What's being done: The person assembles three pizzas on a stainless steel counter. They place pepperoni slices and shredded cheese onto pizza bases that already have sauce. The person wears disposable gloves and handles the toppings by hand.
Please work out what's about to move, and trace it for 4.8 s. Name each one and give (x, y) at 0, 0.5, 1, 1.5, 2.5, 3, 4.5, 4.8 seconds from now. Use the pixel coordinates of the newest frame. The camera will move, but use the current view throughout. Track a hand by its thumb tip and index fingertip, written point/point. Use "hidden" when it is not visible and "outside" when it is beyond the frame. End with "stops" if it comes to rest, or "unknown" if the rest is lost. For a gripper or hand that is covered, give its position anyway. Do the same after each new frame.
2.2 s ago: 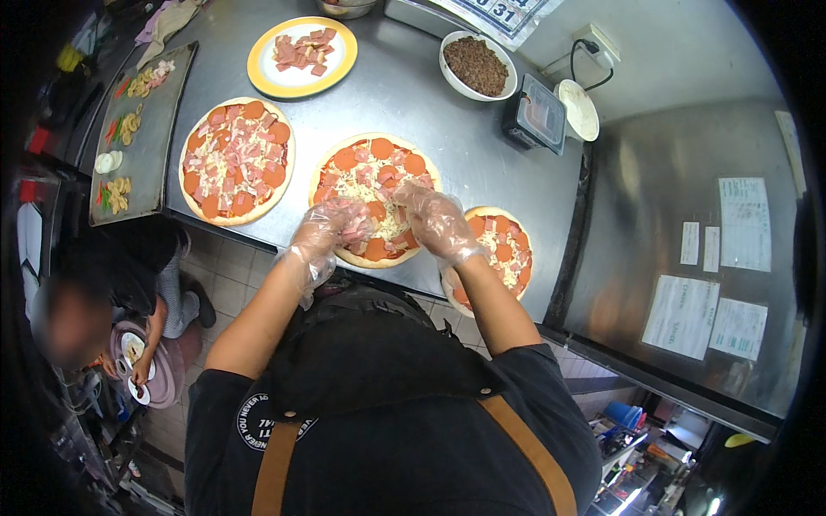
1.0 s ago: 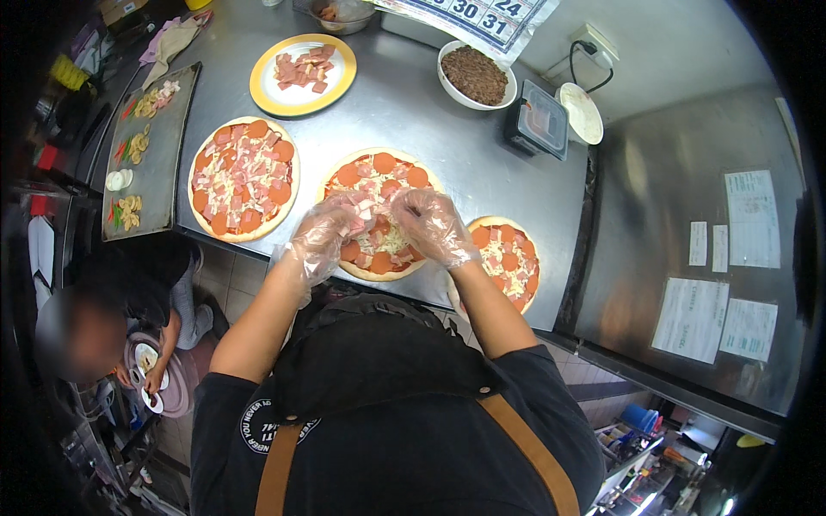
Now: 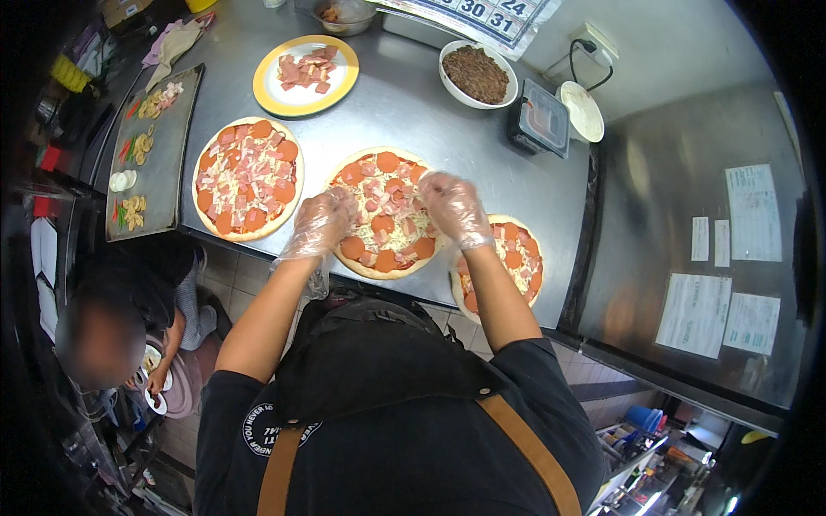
handful of chopped bacon: (346, 210) (359, 232) (375, 224) (366, 219) (334, 191) (330, 209) (354, 199) (338, 225)
left hand: (344, 204)/(349, 204) (354, 214)/(369, 202) (379, 226)/(381, 224) (367, 221)/(368, 208) (345, 186)/(344, 178) (341, 208)/(339, 198) (361, 193)/(360, 196) (348, 227)/(340, 224)
right hand: (423, 190)/(424, 187) (368, 228)/(364, 223) (414, 220)/(409, 216) (407, 221)/(405, 216) (391, 200)/(394, 207) (373, 215)/(379, 212) (397, 185)/(400, 190) (403, 176)/(410, 178)

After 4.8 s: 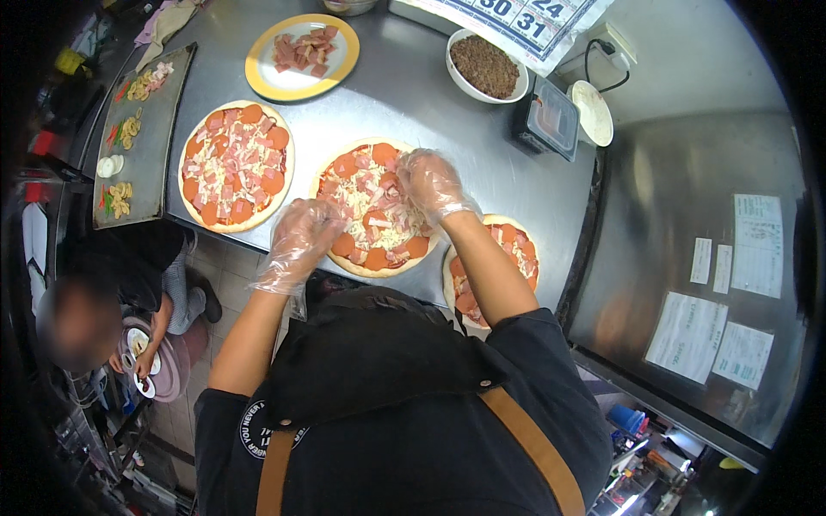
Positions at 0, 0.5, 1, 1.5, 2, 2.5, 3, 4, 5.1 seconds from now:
handful of chopped bacon: (328, 219) (353, 204) (359, 202) (367, 201) (364, 202) (366, 214) (350, 245) (356, 196) (379, 197)
left hand: (338, 222)/(330, 218) (365, 205)/(358, 194) (378, 206)/(367, 196) (378, 204)/(372, 198) (371, 209)/(367, 199) (372, 219)/(368, 215) (360, 254)/(361, 244) (368, 198)/(361, 193) (377, 198)/(371, 180)
right hand: (400, 168)/(407, 170) (390, 232)/(395, 228) (388, 203)/(392, 198) (400, 208)/(403, 200) (395, 211)/(399, 203) (406, 198)/(402, 200) (429, 209)/(430, 210) (406, 195)/(412, 194) (404, 190)/(416, 190)

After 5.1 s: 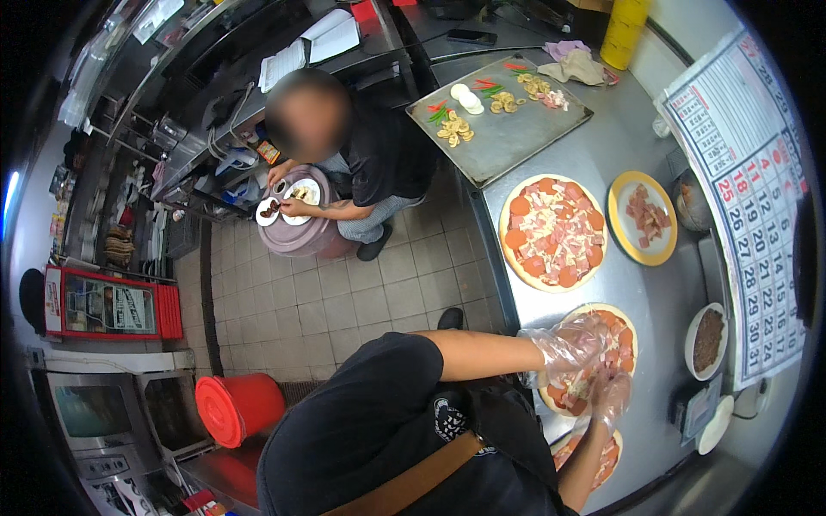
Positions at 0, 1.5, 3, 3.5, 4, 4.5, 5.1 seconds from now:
handful of chopped bacon: (598, 357) (612, 377) (598, 343) (584, 361) (583, 354) (574, 332) (570, 332)
left hand: (598, 357)/(603, 342) (615, 388)/(617, 384) (598, 359)/(600, 352) (585, 373)/(588, 364) (581, 363)/(588, 355) (576, 338)/(583, 331) (571, 338)/(577, 330)
right hand: (604, 367)/(606, 374) (619, 383)/(617, 380) (592, 395)/(594, 398) (593, 412)/(591, 414) (595, 396)/(597, 394) (594, 399)/(593, 402) (607, 365)/(609, 368)

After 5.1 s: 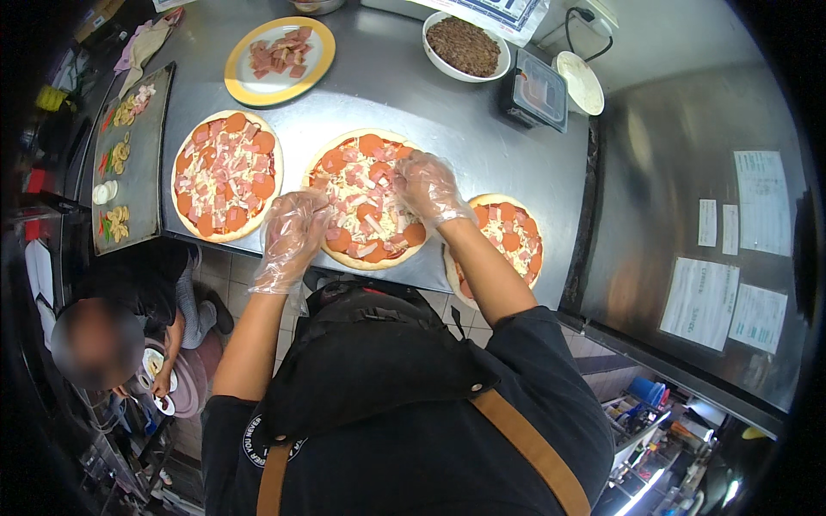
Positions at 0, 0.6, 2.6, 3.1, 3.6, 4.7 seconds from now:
left hand: (324, 215)/(322, 202) (326, 210)/(327, 197) (315, 223)/(310, 213) (311, 218)/(306, 208) (336, 221)/(335, 210) (350, 136)/(331, 115)
right hand: (396, 176)/(403, 174) (401, 174)/(403, 171) (381, 155)/(389, 154) (375, 141)/(382, 141) (390, 248)/(393, 242) (380, 229)/(381, 223)

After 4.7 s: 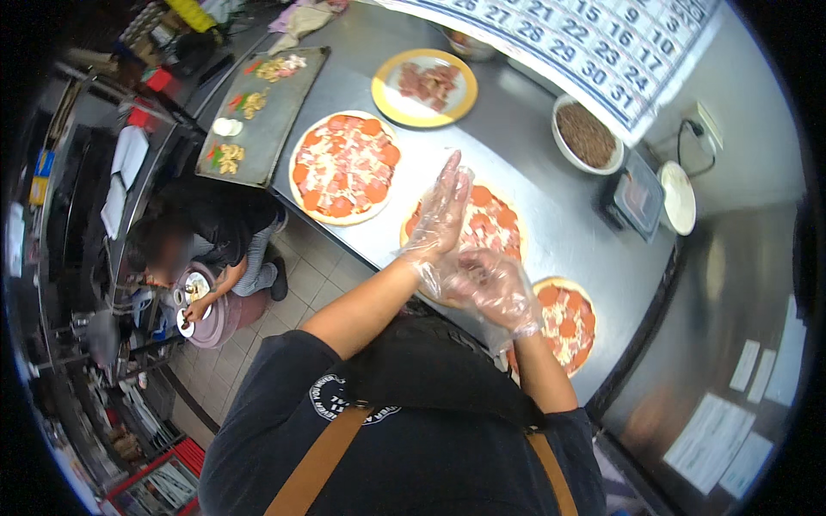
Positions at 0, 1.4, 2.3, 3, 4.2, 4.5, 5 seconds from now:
small pile of chopped bacon: (292, 64) (300, 71) (321, 88) (296, 127) (267, 178) (274, 196) (275, 224)
left hand: (466, 182)/(454, 157) (257, 194)/(265, 199) (259, 200)/(265, 203) (259, 196)/(266, 197) (257, 192)/(274, 195) (265, 187)/(286, 184) (275, 202)/(286, 204)
right hand: (462, 271)/(464, 267) (293, 77)/(305, 75) (307, 82)/(312, 76) (309, 80)/(311, 75) (261, 159)/(272, 150) (250, 178)/(264, 162) (253, 222)/(254, 207)

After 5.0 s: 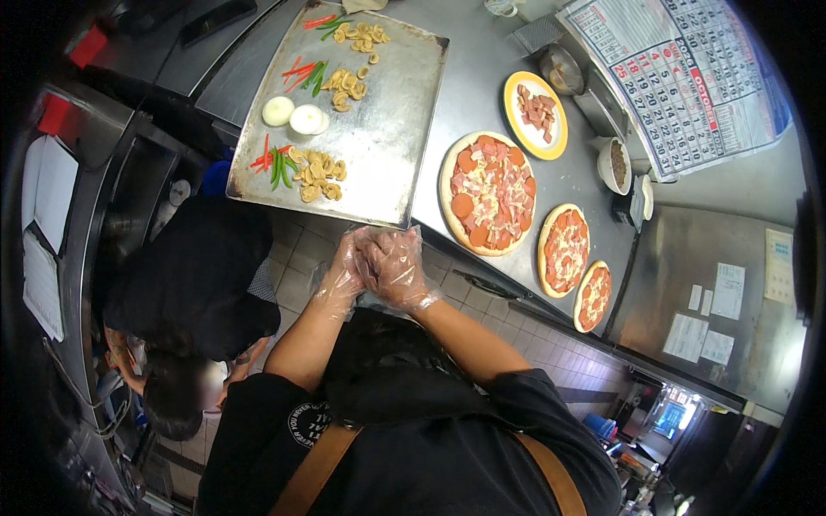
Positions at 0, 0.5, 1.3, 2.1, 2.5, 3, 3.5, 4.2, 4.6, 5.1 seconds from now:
small pile of chopped bacon: (374, 255) (391, 284) (567, 335) (597, 298) (597, 293) (598, 291) (593, 288) (588, 293) (593, 292) (584, 295)
left hand: (363, 227)/(387, 228) (387, 258)/(406, 263) (575, 314)/(580, 320) (607, 288)/(607, 287) (606, 287)/(603, 282) (609, 297)/(604, 290) (610, 288)/(598, 284) (602, 288)/(594, 284) (596, 288)/(588, 281) (599, 293)/(589, 290)
right hand: (360, 261)/(360, 240) (425, 285)/(423, 275) (577, 341)/(586, 331) (607, 297)/(609, 292) (609, 295)/(604, 285) (611, 294)/(609, 287) (617, 288)/(613, 283) (610, 294)/(606, 290) (613, 302)/(610, 295) (614, 295)/(613, 288)

